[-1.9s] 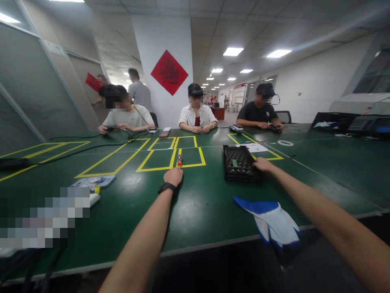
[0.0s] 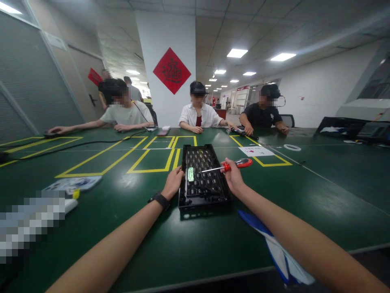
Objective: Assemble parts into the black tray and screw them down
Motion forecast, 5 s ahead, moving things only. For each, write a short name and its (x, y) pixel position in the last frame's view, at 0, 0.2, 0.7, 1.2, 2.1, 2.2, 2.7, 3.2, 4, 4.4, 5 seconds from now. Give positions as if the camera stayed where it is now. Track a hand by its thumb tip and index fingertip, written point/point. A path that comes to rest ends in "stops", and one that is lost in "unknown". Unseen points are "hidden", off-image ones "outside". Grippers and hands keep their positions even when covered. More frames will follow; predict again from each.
black perforated tray: (203, 175) (201, 173) (200, 167) (198, 167) (197, 166) (198, 166) (200, 171) (196, 174) (198, 175) stops
red and black screwdriver: (230, 166) (229, 164) (228, 165) (228, 165) (219, 180) (216, 184) (224, 171) (214, 185) (225, 172) stops
left hand: (182, 172)/(187, 171) (181, 170)/(185, 163) (179, 169)/(179, 159) (179, 169)/(178, 158) (179, 169)/(179, 158) (179, 169)/(179, 158) (180, 170)/(180, 162) (178, 171)/(180, 168) (178, 173)/(180, 176) (187, 175)/(193, 166) (193, 178)/(195, 176)
right hand: (227, 158)/(225, 162) (226, 158)/(224, 162) (225, 159)/(222, 164) (225, 159)/(222, 165) (204, 183)/(204, 188) (201, 188)/(202, 191) (216, 166)/(213, 172) (201, 187)/(200, 192) (217, 167)/(214, 173) stops

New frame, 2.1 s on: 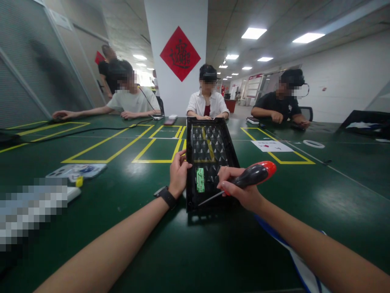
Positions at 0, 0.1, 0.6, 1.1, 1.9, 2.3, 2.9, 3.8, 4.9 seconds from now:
black perforated tray: (210, 160) (210, 161) (212, 167) (206, 169) (208, 171) (209, 175) (209, 175) (208, 174) (210, 168)
red and black screwdriver: (241, 181) (236, 187) (246, 170) (234, 188) (246, 171) (244, 170) (242, 169) (241, 172) (245, 168)
left hand: (189, 163)/(189, 150) (189, 163)/(189, 151) (188, 163)/(189, 155) (186, 164)/(188, 161) (186, 166)/(188, 171) (197, 171)/(204, 161) (204, 174)/(206, 172) (186, 167)/(188, 171) (185, 163)/(189, 151)
right hand: (220, 184)/(220, 190) (216, 190)/(217, 194) (235, 164)/(231, 171) (218, 189)/(216, 195) (236, 164)/(231, 171) (233, 164)/(231, 169) (234, 164)/(232, 169) (231, 169)/(231, 177) (231, 167)/(229, 175)

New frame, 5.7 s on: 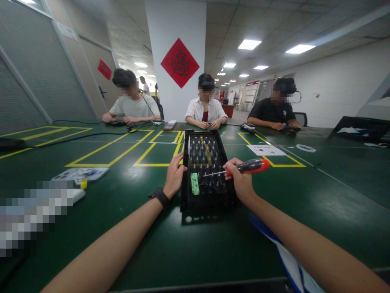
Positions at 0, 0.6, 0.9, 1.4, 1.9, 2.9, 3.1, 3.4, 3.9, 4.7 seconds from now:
black perforated tray: (206, 168) (206, 176) stops
red and black screwdriver: (238, 169) (240, 168) (240, 169) (233, 163) (234, 169) (244, 170) (243, 170) (236, 167) (237, 178) (238, 180)
small green circuit board: (195, 184) (195, 184) (195, 184) (195, 184) (195, 184) (195, 184) (196, 185) (198, 183) (202, 173) (199, 166)
right hand: (228, 163)/(225, 169) (229, 162)/(227, 165) (228, 162)/(227, 164) (223, 156)/(223, 159) (224, 161)/(222, 164) (245, 156)/(240, 165) (237, 157)/(236, 164) (230, 169)/(234, 171) (229, 163)/(233, 168) (210, 185)/(207, 185)

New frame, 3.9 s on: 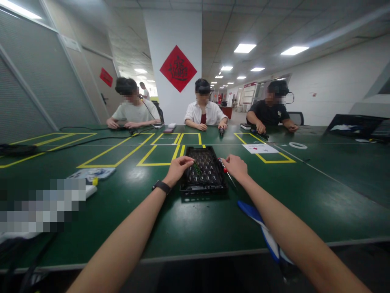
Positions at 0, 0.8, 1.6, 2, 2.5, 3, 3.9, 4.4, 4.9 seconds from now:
left hand: (194, 162)/(194, 161) (186, 156)/(187, 154) (189, 157)/(189, 155) (188, 157)/(188, 155) (188, 157)/(189, 155) (188, 157)/(189, 155) (188, 158)/(189, 156) (189, 158)/(189, 156) (192, 158)/(192, 155)
right hand: (222, 160)/(226, 164) (205, 179)/(202, 178) (205, 179)/(200, 182) (199, 183)/(197, 185) (200, 182)/(197, 185) (201, 183)/(198, 185) (195, 185)/(196, 185) (195, 185)/(198, 185) (204, 160)/(202, 161)

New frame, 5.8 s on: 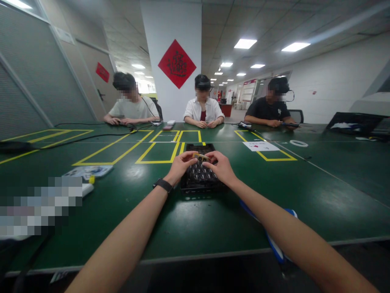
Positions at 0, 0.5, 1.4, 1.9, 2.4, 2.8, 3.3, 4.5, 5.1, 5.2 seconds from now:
small green circuit board: (200, 157) (199, 162) (196, 176) (195, 184) stops
left hand: (198, 160)/(198, 153) (192, 156)/(194, 152) (211, 174)/(217, 169) unknown
right hand: (204, 162)/(205, 157) (205, 164)/(204, 165) (202, 183)/(201, 182) (202, 184)/(200, 182) unknown

